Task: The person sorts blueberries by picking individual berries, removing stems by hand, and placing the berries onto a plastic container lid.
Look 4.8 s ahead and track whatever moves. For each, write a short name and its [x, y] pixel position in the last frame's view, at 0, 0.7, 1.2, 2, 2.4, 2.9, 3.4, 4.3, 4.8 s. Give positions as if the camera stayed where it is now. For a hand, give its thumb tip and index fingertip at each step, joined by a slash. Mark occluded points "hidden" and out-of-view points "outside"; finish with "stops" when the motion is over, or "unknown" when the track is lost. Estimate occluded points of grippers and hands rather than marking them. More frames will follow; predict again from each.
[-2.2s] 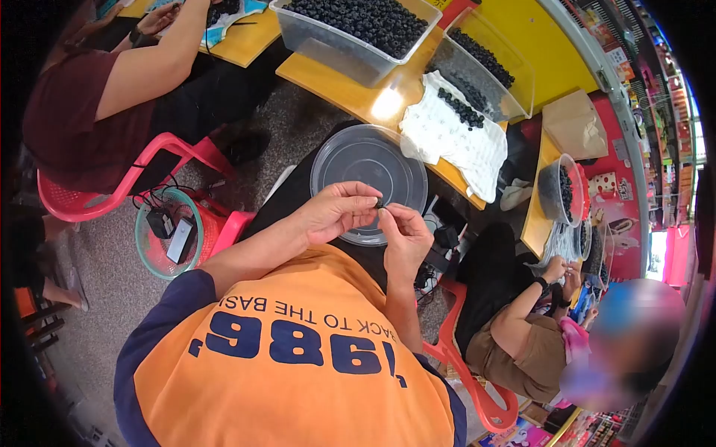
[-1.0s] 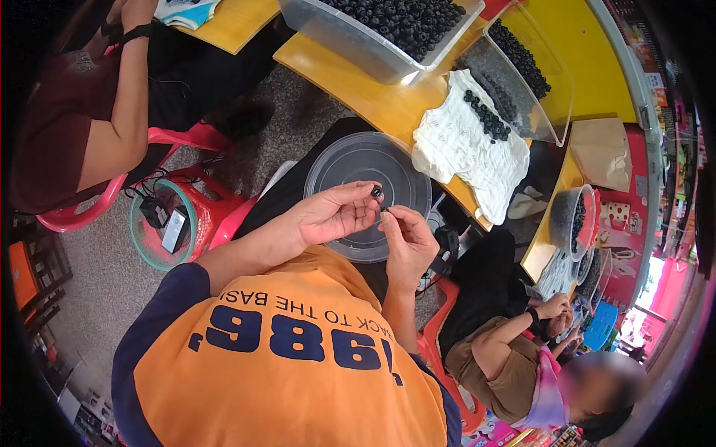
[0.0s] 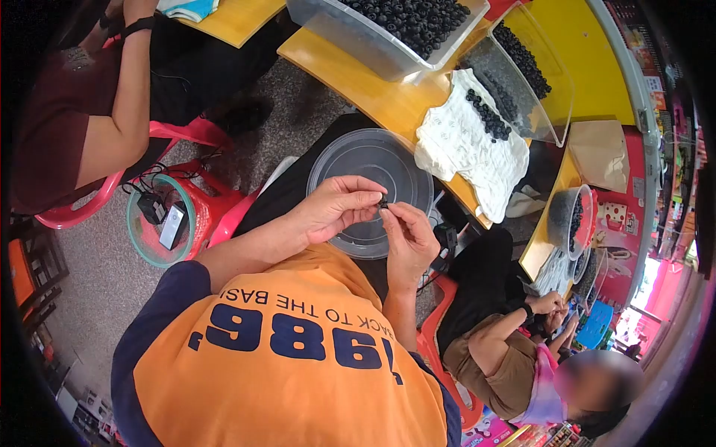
small black berry-like piece: [383, 202] [381, 207] [376, 208] [375, 207] [372, 210] [361, 213] [414, 91] hidden hidden
small black berry-like piece: hidden hidden hidden hidden hidden hidden hidden [486, 182] [451, 186]
left hand: [372, 193]/[380, 189] [372, 199]/[380, 195] [369, 201]/[377, 198] [365, 199]/[372, 195] [364, 205]/[371, 200] [356, 214]/[363, 197] [406, 90]/[411, 83] [471, 180]/[478, 171] [445, 198]/[454, 183]

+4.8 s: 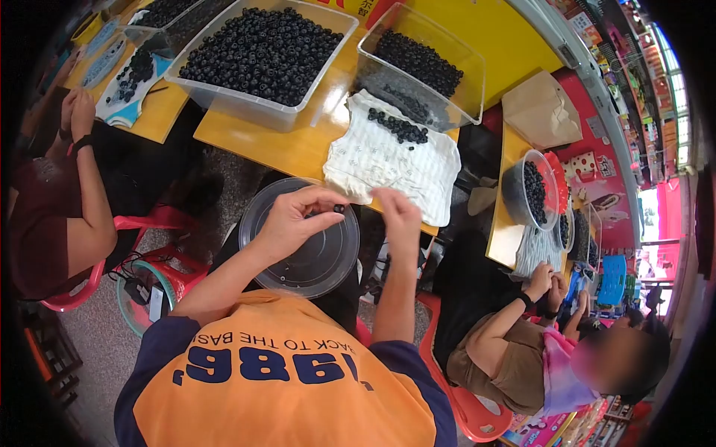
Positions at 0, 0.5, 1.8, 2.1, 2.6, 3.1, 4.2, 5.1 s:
small black berry-like piece: [339, 209] [331, 217] [301, 234] [287, 218] [291, 237] [284, 258] hidden hidden
tiny black piece: [411, 149] [411, 149] hidden hidden [328, 240] [297, 262] hidden hidden
left hand: [336, 221]/[343, 205] [321, 217]/[330, 208] [290, 230]/[301, 226] [275, 215]/[288, 210] [273, 234]/[287, 221] [266, 257]/[278, 243] [277, 280]/[290, 251] [270, 107]/[274, 94]
right hand: [381, 195]/[375, 194] [409, 175]/[413, 170] [414, 150]/[414, 144] [419, 159]/[417, 154] [335, 246]/[333, 231] [303, 274]/[300, 258] [289, 296]/[285, 275] [406, 160]/[404, 153]

